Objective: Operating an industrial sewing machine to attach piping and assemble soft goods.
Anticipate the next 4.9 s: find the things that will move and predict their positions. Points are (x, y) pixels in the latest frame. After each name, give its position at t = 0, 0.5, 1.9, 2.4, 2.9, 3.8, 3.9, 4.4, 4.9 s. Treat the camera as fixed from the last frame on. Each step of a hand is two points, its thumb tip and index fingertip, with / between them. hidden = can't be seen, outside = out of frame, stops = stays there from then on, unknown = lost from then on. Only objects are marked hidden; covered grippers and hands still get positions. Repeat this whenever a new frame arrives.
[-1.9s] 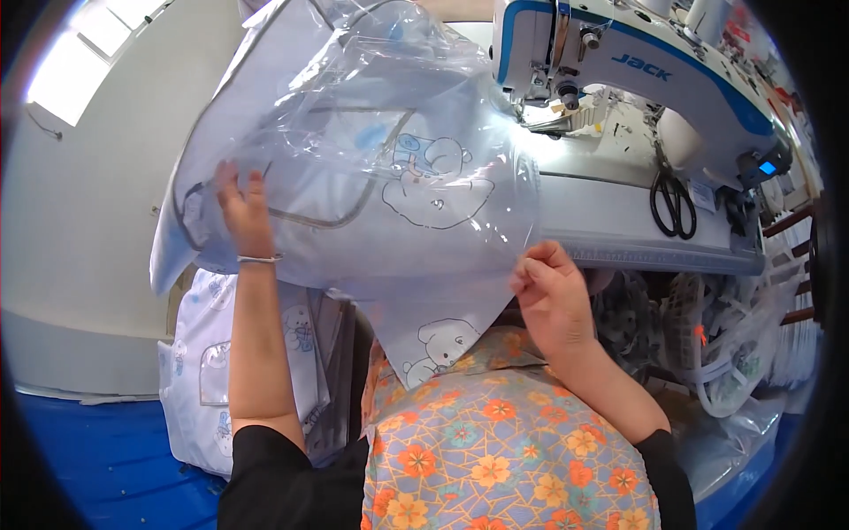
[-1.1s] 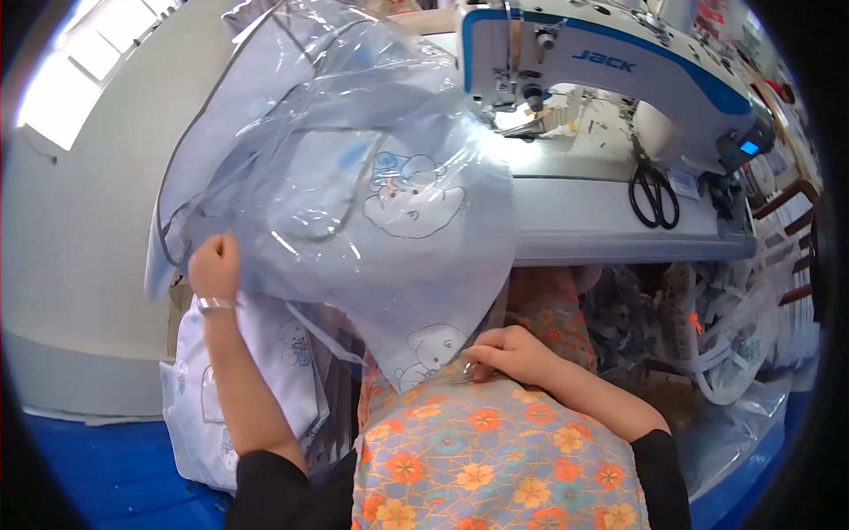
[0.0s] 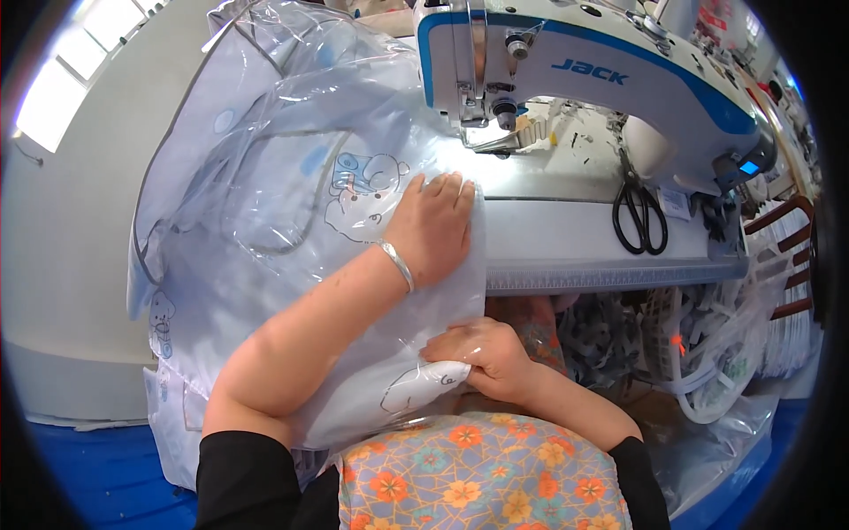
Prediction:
lavender cartoon-print fabric cover with clear plastic panel: (312, 225) (316, 197) (367, 181) (366, 201) (323, 175) (315, 180) (317, 180) (316, 186) (315, 191)
long gray fabric strap: hidden hidden (692, 308) (636, 211) (468, 188) hidden hidden hidden (376, 222)
left hand: (465, 225)/(465, 180) (464, 208)/(470, 173) (424, 215)/(432, 213) (425, 145)/(434, 145) (440, 194)/(443, 194) (461, 173)/(464, 158) (461, 173)/(463, 163) (467, 174)/(461, 174) (463, 191)/(466, 168)
right hand: (448, 366)/(429, 357) (465, 296)/(446, 289) (702, 308)/(706, 300) (572, 214)/(562, 194) (476, 254)/(460, 210) (444, 213)/(442, 186) (431, 214)/(430, 193) (434, 233)/(430, 215) (488, 302)/(474, 285)

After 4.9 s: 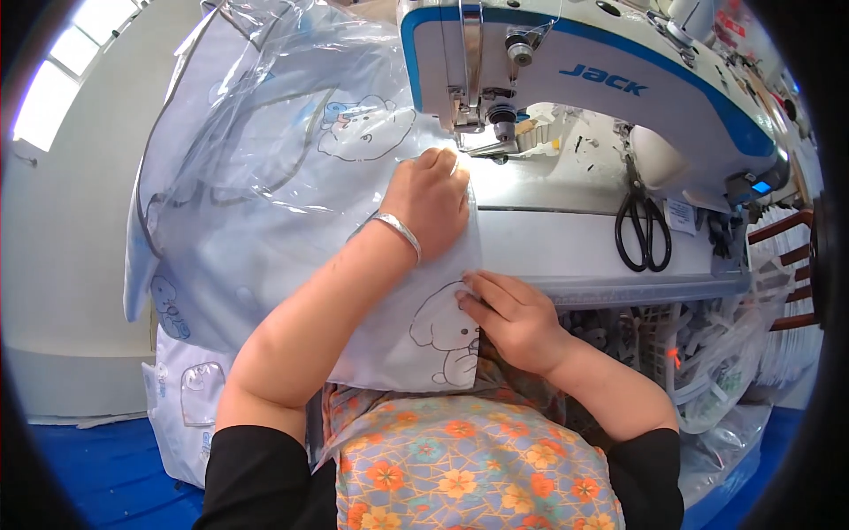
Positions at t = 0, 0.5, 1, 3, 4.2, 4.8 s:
lavender cartoon-print fabric cover with clear plastic panel: (299, 199) (298, 180) (298, 166) (295, 147) (282, 166) (267, 246)
long gray fabric strap: (363, 228) (359, 197) (358, 157) (358, 113) (396, 114) (377, 112)
left hand: (456, 196)/(460, 171) (458, 214)/(463, 191) (454, 208)/(467, 177) (433, 218)/(456, 196) (267, 335)/(277, 328) (451, 162)/(437, 156)
right hand: (479, 315)/(465, 298) (479, 307)/(458, 287) (475, 282)/(456, 259) (489, 215)/(471, 197) (450, 245)/(432, 217) (454, 317)/(441, 309)

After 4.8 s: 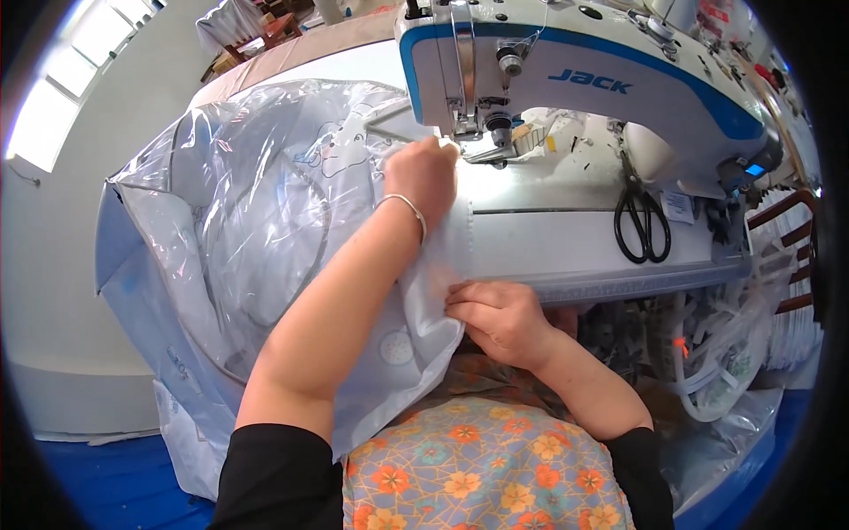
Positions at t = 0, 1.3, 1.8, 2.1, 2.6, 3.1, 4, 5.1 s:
lavender cartoon-print fabric cover with clear plastic panel: (279, 258) (269, 249) (272, 278) (284, 274) (290, 253) (286, 236) (291, 209) (272, 225)
long gray fabric strap: (379, 125) hidden (374, 126) (389, 143) hidden hidden hidden hidden
left hand: (452, 170)/(439, 165) (421, 190)/(440, 183) (397, 214)/(405, 212) (463, 267)/(465, 223) (460, 239)/(462, 193) (459, 205)/(461, 179) (298, 295)/(307, 258) (339, 301)/(342, 271)
right hand: (464, 318)/(451, 311) (471, 260)/(452, 246) (437, 418)/(414, 409) (457, 406)/(436, 402) (447, 380)/(427, 370) (453, 346)/(434, 331) (482, 237)/(462, 223) (461, 210)/(453, 182)

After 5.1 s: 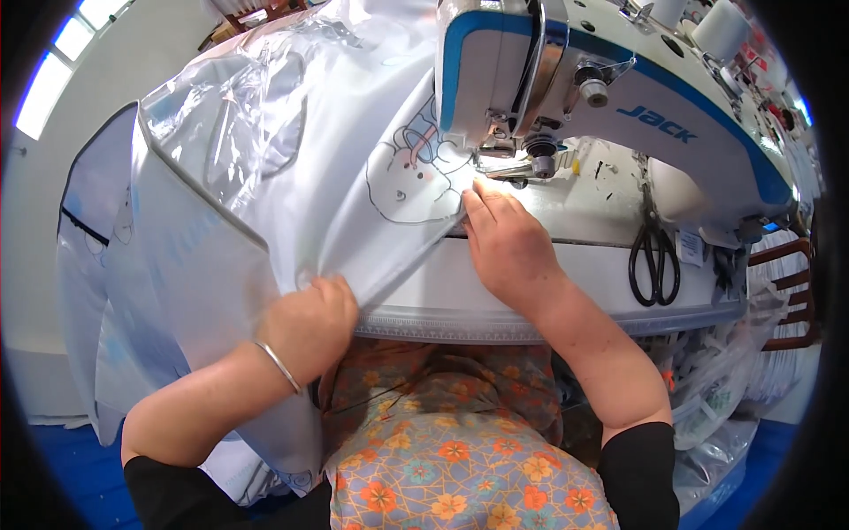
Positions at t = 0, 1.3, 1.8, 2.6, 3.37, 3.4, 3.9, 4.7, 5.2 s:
lavender cartoon-print fabric cover with clear plastic panel: (259, 225) (193, 243) (250, 253) (253, 303) (310, 295) (311, 293) (301, 286) (286, 265) (274, 240)
long gray fabric strap: hidden hidden hidden (72, 307) (102, 271) (103, 269) (98, 257) (134, 243) (74, 176)
left hand: (330, 315)/(334, 281) (50, 200)/(38, 234) (228, 153)/(232, 148) (439, 277)/(453, 230) (479, 243)/(472, 200) (477, 246)/(471, 204) (454, 223)/(456, 190) (151, 251)/(142, 257) (90, 192)/(89, 195)
right hand: (471, 226)/(467, 195) (295, 293)/(274, 272) (299, 393)/(283, 369) (430, 434)/(409, 421) (452, 408)/(431, 404) (452, 405)/(431, 401) (467, 362)/(442, 358) (489, 350)/(466, 349) (474, 356)/(443, 349)

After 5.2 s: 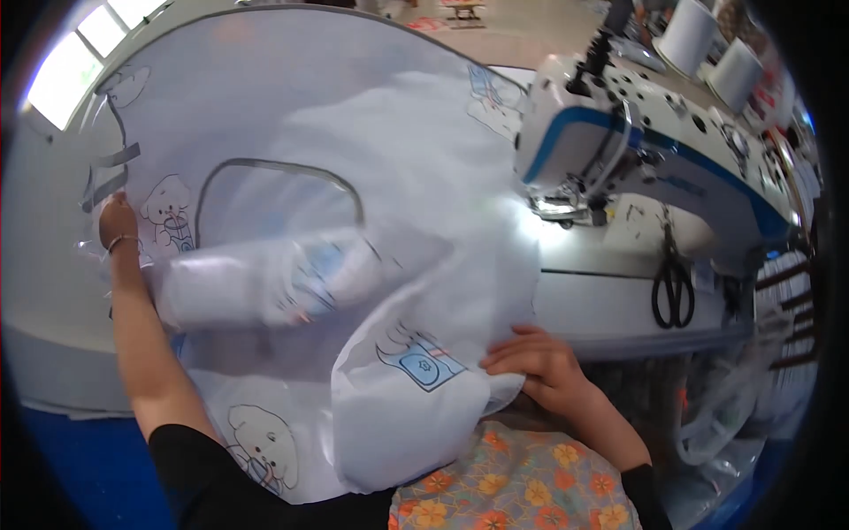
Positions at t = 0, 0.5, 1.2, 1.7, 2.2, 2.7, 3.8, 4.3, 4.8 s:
lavender cartoon-print fabric cover with clear plastic panel: (325, 265) (374, 284) (378, 258) (383, 251) (384, 280) (384, 280) (384, 280) (368, 275) (373, 278)
long gray fabric strap: (109, 179) (193, 181) stops
short gray strap with black buckle: hidden hidden hidden (733, 306) (605, 305) (582, 287) (533, 241) (504, 208) (500, 203)
left hand: (124, 198)/(122, 200) (517, 289)/(523, 246) (494, 262)/(509, 231) (493, 252)/(506, 229) (565, 322)/(578, 275) (558, 286)/(559, 273) (512, 238)/(511, 221) (515, 242)/(527, 228) (513, 238)/(526, 224)
right hand: (521, 377)/(495, 370) (510, 396)/(500, 385) (644, 335)/(647, 323) (723, 308)/(730, 304) (597, 334)/(597, 331) (600, 302)/(604, 296) (558, 248)/(556, 246) (534, 216)/(543, 227) (545, 234)/(540, 228)

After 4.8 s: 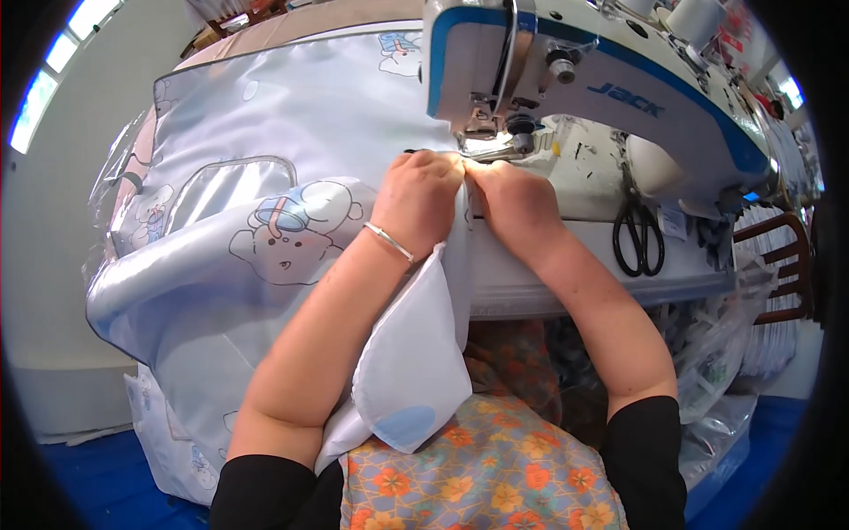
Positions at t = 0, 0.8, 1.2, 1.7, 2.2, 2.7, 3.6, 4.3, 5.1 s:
lavender cartoon-print fabric cover with clear plastic panel: (285, 245) (288, 265) (291, 266) (259, 299) (211, 281) (196, 298) (196, 299) (237, 299) (231, 205)
short gray strap with black buckle: (424, 152) (427, 147) (427, 147) (427, 147) (427, 128) (396, 95) (389, 50) (390, 46) hidden
left hand: (446, 189)/(460, 174) (295, 257)/(289, 221) (216, 426)/(228, 423) (109, 383)/(113, 359) (41, 306)/(45, 287) (31, 289)/(34, 270) unknown
right hand: (483, 182)/(477, 177) (459, 351)/(439, 332) (427, 370)/(401, 356) (425, 388)/(416, 383) (448, 367)/(432, 363) (460, 314)/(443, 310) (414, 290)/(393, 274) (475, 300)/(457, 289) (468, 214)/(450, 200)

